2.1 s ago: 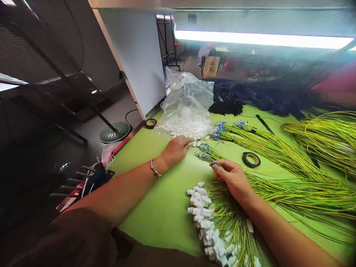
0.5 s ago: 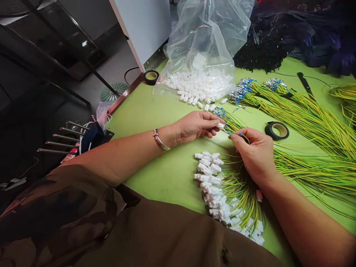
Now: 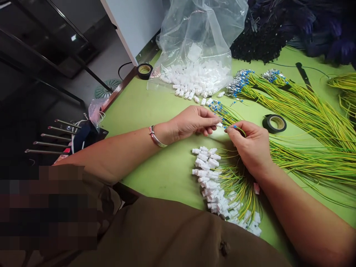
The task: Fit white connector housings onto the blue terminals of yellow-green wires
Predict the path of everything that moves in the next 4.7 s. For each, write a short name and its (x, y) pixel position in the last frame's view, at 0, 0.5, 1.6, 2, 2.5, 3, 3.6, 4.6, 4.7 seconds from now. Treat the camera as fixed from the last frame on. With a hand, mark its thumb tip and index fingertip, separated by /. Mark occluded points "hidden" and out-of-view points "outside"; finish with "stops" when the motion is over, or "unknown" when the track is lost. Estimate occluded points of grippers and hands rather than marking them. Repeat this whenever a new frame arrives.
single yellow-green wire: (236, 128) (229, 134) (222, 141) (222, 141) (222, 141) (222, 141) hidden hidden hidden
white connector housing: (219, 125) (220, 128) (209, 134) (209, 134) (209, 134) (209, 134) hidden hidden hidden
white connector housing: hidden hidden (207, 103) (212, 109) (216, 120) (216, 121) (218, 128) (204, 134) (204, 134)
left hand: (226, 121)/(221, 125) (225, 125)/(219, 129) (204, 109)/(205, 106) (213, 109)/(214, 109) (219, 123)/(220, 118) (217, 124)/(219, 120) (224, 128)/(222, 126) (210, 127)/(210, 123) (211, 127)/(211, 123)
right hand: (229, 130)/(227, 135) (225, 133)/(222, 137) (225, 127)/(224, 129) (228, 125)/(226, 130) (229, 127)/(227, 132) (228, 128)/(227, 133) (221, 131)/(220, 137) (220, 131)/(224, 127) (219, 132)/(224, 130)

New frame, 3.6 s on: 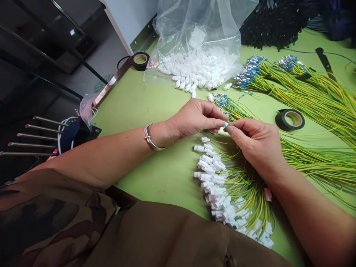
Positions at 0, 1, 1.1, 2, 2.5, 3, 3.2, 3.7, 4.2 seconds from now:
bunch of yellow-green wires with blue terminals: (235, 111) (232, 116) (231, 117) (241, 115) (245, 116) (248, 115) (247, 114) (248, 118) (240, 123)
white connector housing: (225, 125) (208, 132) (208, 132) (208, 132) (208, 132) (208, 132) (208, 132) (208, 132) hidden
white connector housing: hidden hidden hidden hidden hidden (212, 99) (224, 112) (229, 116) (228, 124)
left hand: (232, 125)/(229, 124) (215, 124)/(215, 119) (216, 124)/(215, 120) (215, 113)/(218, 117) (209, 104)/(209, 106) (211, 102)/(214, 99) (225, 110)/(228, 106) (233, 118)/(229, 114) (230, 126)/(228, 121)
right hand: (228, 129)/(226, 136) (227, 129)/(231, 125) (225, 130)/(231, 128) (241, 124)/(243, 119) (247, 118)/(247, 122) (249, 116)/(249, 119) (245, 120)/(246, 126) (238, 124)/(240, 130) (232, 129)/(232, 133)

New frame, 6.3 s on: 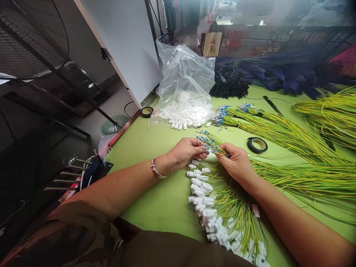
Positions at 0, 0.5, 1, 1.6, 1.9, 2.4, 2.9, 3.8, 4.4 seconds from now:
bunch of yellow-green wires with blue terminals: (219, 150) (218, 152) (227, 142) (228, 144) (228, 145) (227, 145) (223, 148) (226, 148) (228, 151)
white connector housing: (206, 151) (204, 152) (204, 161) (204, 161) (204, 161) (204, 161) (204, 161) (204, 161) hidden
white connector housing: hidden hidden hidden hidden hidden (206, 135) (211, 145) stops
left hand: (211, 151)/(207, 150) (214, 153)/(208, 152) (205, 135)/(206, 136) (202, 125)/(203, 127) (201, 124)/(203, 124) (208, 134)/(211, 131) (216, 144)/(213, 145) (217, 151)/(219, 147) (212, 146)/(217, 140)
right hand: (216, 153)/(218, 158) (215, 155)/(214, 158) (228, 141)/(228, 138) (227, 141)/(227, 144) (227, 143)/(227, 139) (225, 141)/(225, 147) (219, 149)/(219, 153) (220, 148)/(223, 153) (219, 153)/(224, 158)

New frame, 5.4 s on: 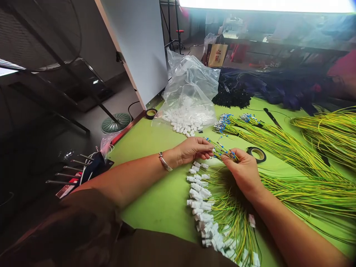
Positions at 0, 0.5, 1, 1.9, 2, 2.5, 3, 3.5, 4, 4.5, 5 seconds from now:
white connector housing: (212, 153) (215, 154) (213, 162) (204, 163) (204, 163) hidden hidden hidden hidden hidden hidden
white connector housing: hidden hidden hidden hidden hidden (214, 148) (212, 153) (212, 150) (215, 155) stops
left hand: (216, 148)/(212, 149) (219, 152)/(214, 155) (218, 165)/(214, 165) (195, 137)/(196, 139) (199, 133)/(201, 134) (213, 150)/(218, 149) (215, 154)/(215, 157) (215, 147)/(214, 148) (219, 155)/(215, 152) (217, 153)/(214, 150) (220, 156)/(214, 153)
right hand: (222, 156)/(227, 162) (220, 157)/(224, 163) (220, 156)/(223, 161) (223, 154)/(225, 155) (223, 154)/(225, 156) (219, 155)/(220, 155) (219, 157)/(218, 158) (221, 152)/(226, 160) (218, 153)/(220, 160) (217, 155)/(220, 160) (216, 155)/(218, 161)

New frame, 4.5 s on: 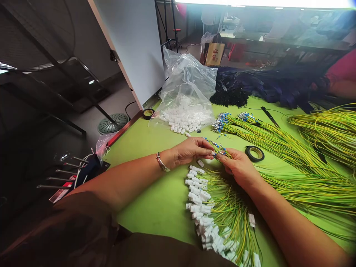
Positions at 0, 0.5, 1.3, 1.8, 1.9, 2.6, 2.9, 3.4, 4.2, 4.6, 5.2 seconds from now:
bunch of yellow-green wires with blue terminals: (222, 152) (221, 154) (222, 153) (222, 150) (223, 149) (223, 155) (225, 152) (254, 145) (249, 158) (238, 172) (255, 143)
left hand: (215, 153)/(212, 149) (219, 156)/(213, 152) (217, 160)/(213, 155) (215, 151)/(211, 148) (214, 151)/(210, 147) (214, 155)/(210, 152) (216, 152)/(213, 149) (214, 189)/(222, 196) (196, 138)/(199, 140) (212, 174)/(218, 179) (212, 182)/(212, 185)
right hand: (215, 154)/(219, 160) (214, 155)/(216, 161) (214, 157)/(217, 163) (219, 152)/(222, 160) (221, 151)/(224, 160) (215, 158)/(215, 162) (219, 154)/(220, 160) (247, 140)/(238, 137) (240, 169)/(236, 167) (235, 190)/(226, 180) (240, 143)/(239, 147)

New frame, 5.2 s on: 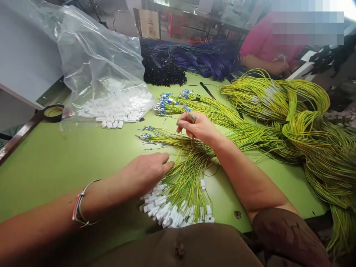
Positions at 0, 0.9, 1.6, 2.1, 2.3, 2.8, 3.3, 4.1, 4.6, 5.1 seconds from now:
bunch of yellow-green wires with blue terminals: (188, 119) (168, 136) (166, 139) stops
left hand: (163, 168)/(165, 170) (156, 139)/(156, 136) (158, 142)/(161, 141) (160, 140)/(158, 142) (159, 140)/(158, 140) (159, 139)/(156, 141) (160, 139)/(156, 140) (161, 141)/(158, 140) (160, 139)/(157, 138) (161, 143)/(158, 140)
right hand: (175, 122)/(178, 126) (161, 142)/(170, 146) (164, 147)/(167, 149) (168, 147)/(170, 151) (168, 146)/(170, 149) (169, 148)/(171, 152) (163, 146)/(169, 148) (167, 142)/(171, 146) stops

